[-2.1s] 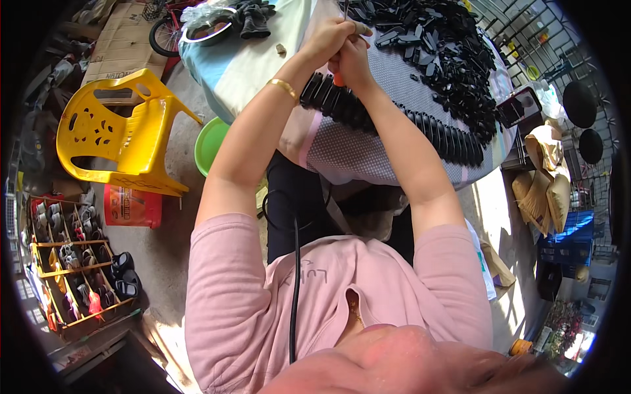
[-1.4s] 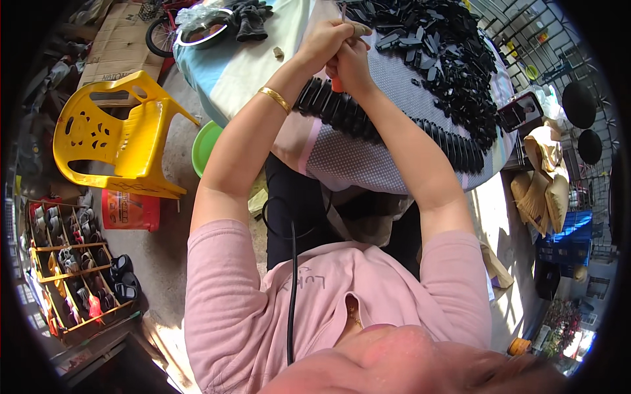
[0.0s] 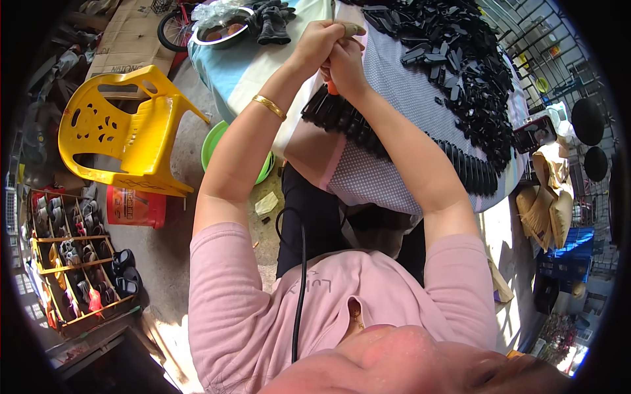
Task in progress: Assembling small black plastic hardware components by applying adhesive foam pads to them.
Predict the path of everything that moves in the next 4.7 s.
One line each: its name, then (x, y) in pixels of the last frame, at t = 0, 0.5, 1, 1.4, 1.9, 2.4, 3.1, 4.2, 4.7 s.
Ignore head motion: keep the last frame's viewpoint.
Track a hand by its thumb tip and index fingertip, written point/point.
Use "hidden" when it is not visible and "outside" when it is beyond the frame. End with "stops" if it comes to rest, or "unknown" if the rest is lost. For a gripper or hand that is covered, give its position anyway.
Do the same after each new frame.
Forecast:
orange-handled screwdriver: (332, 84) (329, 81) (323, 77) (368, 41) (390, 74) stops
row of assembled black plastic parts: (466, 169) (466, 169) (466, 169) (466, 169) (468, 174) (470, 176) (430, 221) hidden hidden
row of assembled black plastic parts: (340, 117) (340, 117) (340, 117) (340, 117) (393, 139) (379, 134) (379, 134) (369, 131) (403, 174)
left hand: (342, 31)/(363, 32) (337, 29)/(357, 30) (344, 32)/(361, 28) (328, 80)/(317, 69) (346, 146)/(356, 98) (450, 195)/(473, 154) (408, 244)/(429, 240) (341, 119)/(337, 85) (395, 159)/(407, 137)
right hand: (325, 37)/(318, 53) (321, 39)/(320, 58) (324, 32)/(320, 49) (362, 47)/(368, 42) (482, 175)/(499, 158) (460, 183)/(485, 168) (408, 246)/(438, 232) (378, 175)/(398, 127) (410, 203)/(421, 186)

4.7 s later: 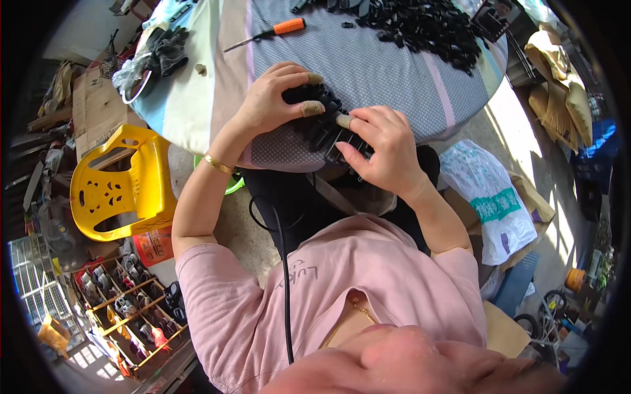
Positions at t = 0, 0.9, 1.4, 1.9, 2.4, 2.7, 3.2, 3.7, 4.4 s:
row of assembled black plastic parts: (325, 120) (352, 157) hidden hidden hidden hidden hidden hidden hidden
heap of loose black plastic parts: outside outside outside outside outside outside outside (304, 9) outside
left hand: (314, 109)/(316, 80) (393, 220)/(408, 201) (368, 216)/(389, 203) outside outside outside outside outside (374, 68)/(368, 50)
right hand: (344, 148)/(347, 124) (390, 179)/(393, 166) (390, 182)/(389, 170) outside outside outside outside outside (397, 50)/(397, 42)

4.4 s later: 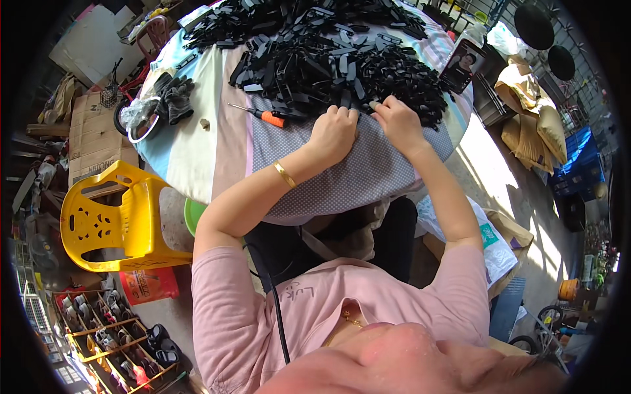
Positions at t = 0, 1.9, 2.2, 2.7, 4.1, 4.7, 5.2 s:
black plastic latch piece: (345, 100) (351, 139) (349, 143) (355, 155) (349, 163) stops
black plastic latch piece: hidden hidden hidden hidden (345, 128) (349, 134) (358, 134)
left hand: (355, 132)/(350, 116) (352, 140)/(356, 121) (352, 143)/(358, 126) (301, 124)/(304, 111) (340, 135)/(341, 115) (344, 131)/(355, 113) (352, 128)/(361, 119)
right hand: (374, 115)/(374, 108) (363, 138)/(367, 130) (356, 151)/(362, 141) (352, 166)/(358, 149) (358, 129)/(355, 124) (356, 128)/(362, 121) (359, 144)/(365, 130)

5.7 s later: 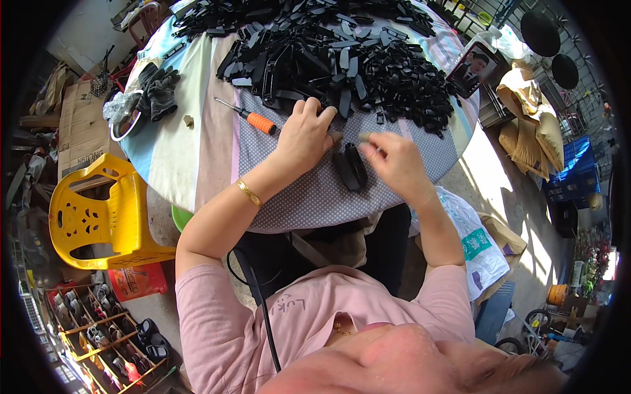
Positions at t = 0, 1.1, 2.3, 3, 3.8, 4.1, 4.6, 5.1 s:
black plastic latch piece: (345, 171) (345, 171) (345, 171) (345, 171) (357, 160) (355, 159) (351, 168) (352, 170)
black plastic latch piece: (357, 164) (357, 164) (357, 164) (364, 163) (372, 162) (370, 164) (363, 170) (364, 170)
black plastic latch piece: hidden (336, 120) (335, 128) (339, 132) (350, 175) (341, 163) (340, 171) (341, 171)
left hand: (325, 131)/(332, 112) (330, 130)/(333, 105) (344, 135)/(346, 119) (338, 126)/(348, 119) (333, 168)/(340, 158) (337, 142)/(335, 139) (338, 149)/(345, 139) (329, 129)/(341, 117)
right hand: (364, 147)/(367, 136) (361, 120)/(367, 106) (353, 120)/(356, 113) (345, 141)/(351, 129) (361, 169)/(369, 151) (360, 171)/(368, 152) (361, 171)/(365, 155) (366, 108)/(368, 103)

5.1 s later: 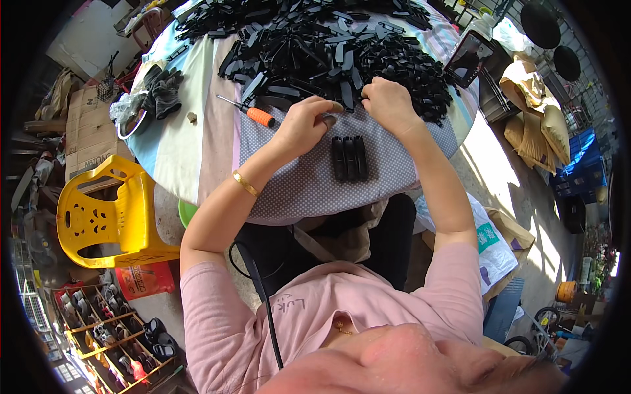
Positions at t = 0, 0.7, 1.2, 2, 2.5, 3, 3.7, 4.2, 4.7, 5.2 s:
black plastic latch piece: hidden (329, 72) (319, 91) (326, 93) (325, 92) (317, 150) (324, 162) stops
black plastic latch piece: hidden hidden hidden hidden hidden hidden hidden (314, 104) (328, 93) (326, 102)
left hand: (327, 120)/(339, 109) (332, 79)/(335, 66) (313, 74)/(328, 78) (327, 86)/(337, 76) (328, 81)/(335, 76) (321, 140)/(328, 127) (332, 108)/(341, 100) (328, 74)/(321, 68) (322, 78)/(333, 70) (320, 86)/(326, 74)
right hand: (364, 100)/(367, 95) (358, 62)/(354, 51) (342, 78)/(338, 71) (337, 87)/(338, 79) (346, 75)/(342, 80) (351, 108)/(353, 100) (357, 79)/(354, 70) (349, 78)/(348, 72) (344, 79)/(347, 76) (333, 95)/(333, 85)

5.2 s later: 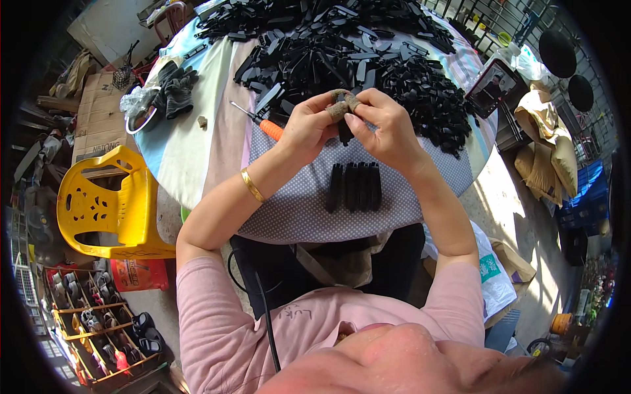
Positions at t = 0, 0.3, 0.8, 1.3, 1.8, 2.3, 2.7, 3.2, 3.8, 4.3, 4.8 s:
black plastic latch piece: (344, 123) (358, 106) (384, 184) stops
black plastic latch piece: hidden hidden hidden hidden (330, 123) (340, 103) (346, 111) (339, 108) (407, 143) (399, 187) (399, 187)
black plastic latch piece: hidden hidden hidden hidden hidden hidden hidden hidden hidden (337, 117) (346, 104)
left hand: (339, 105)/(346, 92) (351, 99)/(355, 87) (322, 190)/(362, 142) (324, 182)/(361, 139) (318, 119)/(328, 102) (334, 98)/(344, 92) (343, 109)/(350, 90) (336, 103)/(342, 83) (341, 123)/(332, 108) (330, 124)/(323, 116) (336, 99)/(350, 105)
right hand: (352, 116)/(353, 106) (358, 119)/(361, 90) (383, 183)/(384, 157) (390, 174)/(386, 149) (391, 119)/(399, 114) (354, 91)/(354, 81) (358, 96)/(363, 91) (340, 112)/(344, 96) (409, 153)/(407, 126) (399, 186)/(398, 162) (404, 123)/(406, 119)

